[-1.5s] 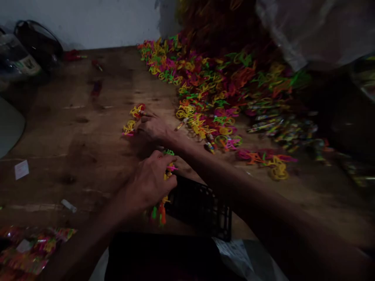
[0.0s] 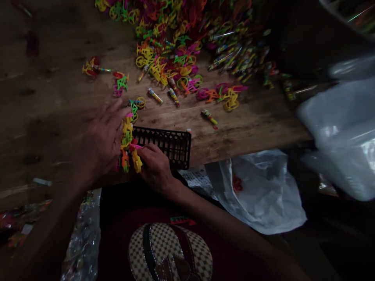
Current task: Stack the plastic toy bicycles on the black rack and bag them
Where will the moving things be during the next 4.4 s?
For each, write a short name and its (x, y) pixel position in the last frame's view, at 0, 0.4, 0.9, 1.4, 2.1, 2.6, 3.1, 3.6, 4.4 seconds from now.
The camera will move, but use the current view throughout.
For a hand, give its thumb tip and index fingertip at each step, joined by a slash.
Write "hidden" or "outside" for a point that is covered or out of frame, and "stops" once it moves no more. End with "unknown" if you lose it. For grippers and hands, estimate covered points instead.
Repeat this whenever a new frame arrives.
yellow and red toy bicycle: (135, 156) (133, 149) hidden hidden (130, 159) stops
yellow, orange and red toy bicycle: (91, 67) (91, 67) (91, 67) (88, 68) (150, 96) (152, 124) (137, 124) (135, 122) hidden
left hand: (122, 126)/(133, 109) (139, 144)/(138, 109) (131, 138)/(136, 109) (137, 157)/(137, 123) (135, 151)/(133, 118) (128, 118)/(132, 104) (129, 118)/(138, 111) (139, 121)/(139, 119) (133, 122)/(138, 118)
right hand: (137, 159)/(130, 158) (133, 158)/(128, 159) (137, 160)/(128, 157) (110, 72)/(110, 78) (148, 110)/(150, 108) (147, 129)/(144, 135) (138, 130)/(133, 133) (135, 133)/(127, 133) (138, 77)/(135, 80)

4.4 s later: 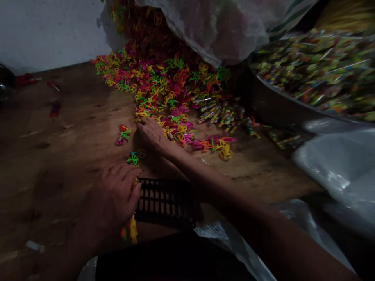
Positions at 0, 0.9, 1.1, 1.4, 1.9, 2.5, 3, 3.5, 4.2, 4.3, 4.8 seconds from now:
black plastic rack: (164, 201) (164, 201) (164, 201) (164, 201) (164, 201) (164, 201) (164, 201) (164, 201) (174, 204) stops
yellow toy bicycle with pink and green front: hidden (173, 161) (173, 160) (182, 170) (163, 220) (147, 217) (142, 212) (141, 201) (138, 201) (136, 201) (137, 205)
left hand: (136, 180)/(141, 174) (140, 179)/(141, 169) (141, 179)/(140, 164) (145, 209)/(142, 171) (143, 221)/(136, 180) (145, 226)/(139, 182) (149, 219)/(138, 175) (146, 202)/(144, 164) (143, 201)/(140, 162) stops
right hand: (140, 130)/(138, 132) (184, 165)/(180, 164) (182, 164)/(180, 167) (183, 180)/(181, 177) (160, 222)/(150, 217) (146, 216)/(143, 220) (142, 213)/(140, 216) (139, 214)/(138, 214) (151, 217)/(139, 203) (149, 217)/(136, 204) (149, 212)/(134, 208)

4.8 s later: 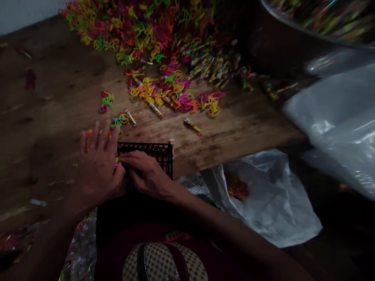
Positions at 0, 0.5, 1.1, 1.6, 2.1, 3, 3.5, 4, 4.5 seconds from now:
black plastic rack: (148, 157) (135, 162) (142, 155) (146, 157) (150, 161) (139, 164) (142, 161) stops
yellow toy bicycle with pink and green front: (117, 164) (118, 164) (116, 167) (116, 166) (116, 168) (115, 171) (112, 180) stops
colorful candy tube: (155, 110) (155, 110) (155, 110) (155, 110) (155, 110) (155, 110) (151, 108) (146, 113) (133, 96)
left hand: (120, 160)/(118, 127) (122, 161)/(116, 128) (126, 163)/(116, 123) (125, 163)/(116, 128) (123, 161)/(118, 129) (132, 169)/(113, 133) (80, 103)/(81, 105) unknown
right hand: (128, 168)/(114, 166) (138, 140)/(130, 140) (130, 162)/(127, 162) (117, 173)/(115, 172) (119, 173)/(117, 176) (142, 147)/(141, 153) (153, 109)/(154, 111) (150, 112)/(146, 114) (137, 106)/(130, 102)

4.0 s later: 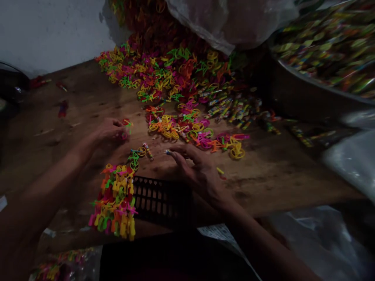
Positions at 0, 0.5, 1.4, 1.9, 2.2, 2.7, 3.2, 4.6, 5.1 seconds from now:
green and pink toy bicycle: (132, 138) (141, 150) (173, 163) (177, 180) (190, 189) (206, 198) (187, 200) (147, 191) (140, 188)
colorful candy tube: (169, 152) (166, 150) (187, 158) (188, 169) (191, 172) (195, 174) (181, 178) hidden hidden
right hand: (173, 152)/(169, 152) (169, 159)/(161, 153) (189, 163)/(182, 157) (193, 174)/(183, 165) (196, 179)/(185, 168) (203, 182)/(186, 174) (176, 183)/(169, 171) (141, 180)/(140, 184) (141, 180)/(137, 181)

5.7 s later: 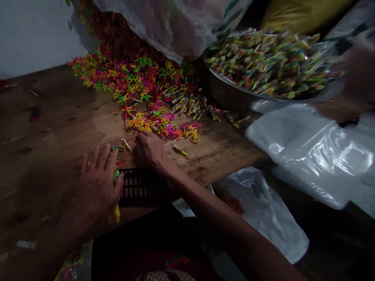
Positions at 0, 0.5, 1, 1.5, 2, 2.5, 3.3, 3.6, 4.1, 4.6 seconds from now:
orange and yellow toy bicycle: hidden hidden (142, 143) (153, 150) (154, 148) (126, 189) (118, 191) (118, 189) (122, 186) (119, 196)
yellow candy tube: (180, 151) (180, 151) (180, 151) (180, 151) (180, 151) (180, 151) (181, 168) (176, 174) (167, 187) (167, 187)
left hand: (119, 169)/(116, 149) (103, 169)/(101, 149) (113, 162)/(104, 145) (115, 163)/(112, 147) (115, 164)/(112, 147) (110, 181)/(106, 158) (122, 189)/(106, 157) (126, 185)/(107, 155) (129, 180)/(108, 152) unknown
right hand: (140, 140)/(138, 142) (130, 111)/(131, 113) (142, 135)/(148, 142) (164, 149)/(164, 151) (160, 151)/(157, 153) (125, 193)/(120, 192) (122, 193)/(121, 199) (124, 194)/(123, 203) (123, 196)/(120, 199) (121, 195)/(118, 199)

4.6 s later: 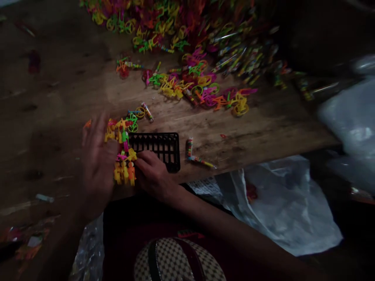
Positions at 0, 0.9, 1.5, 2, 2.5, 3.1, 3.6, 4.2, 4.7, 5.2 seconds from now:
yellow toy bicycle with magenta wheel: hidden hidden hidden (193, 93) (191, 129) (169, 145) (137, 127) (134, 134) (129, 132) (131, 134)
yellow candy tube: (202, 162) (199, 158) hidden hidden (216, 113) stops
right hand: (135, 165)/(130, 169) (200, 159)/(196, 152) (184, 91)/(186, 95) (192, 108)/(194, 107) (165, 160)/(161, 150) (167, 152)/(164, 159) (134, 134)/(131, 137) (134, 138)/(130, 138) (133, 138)/(129, 142) (135, 139)/(128, 139)

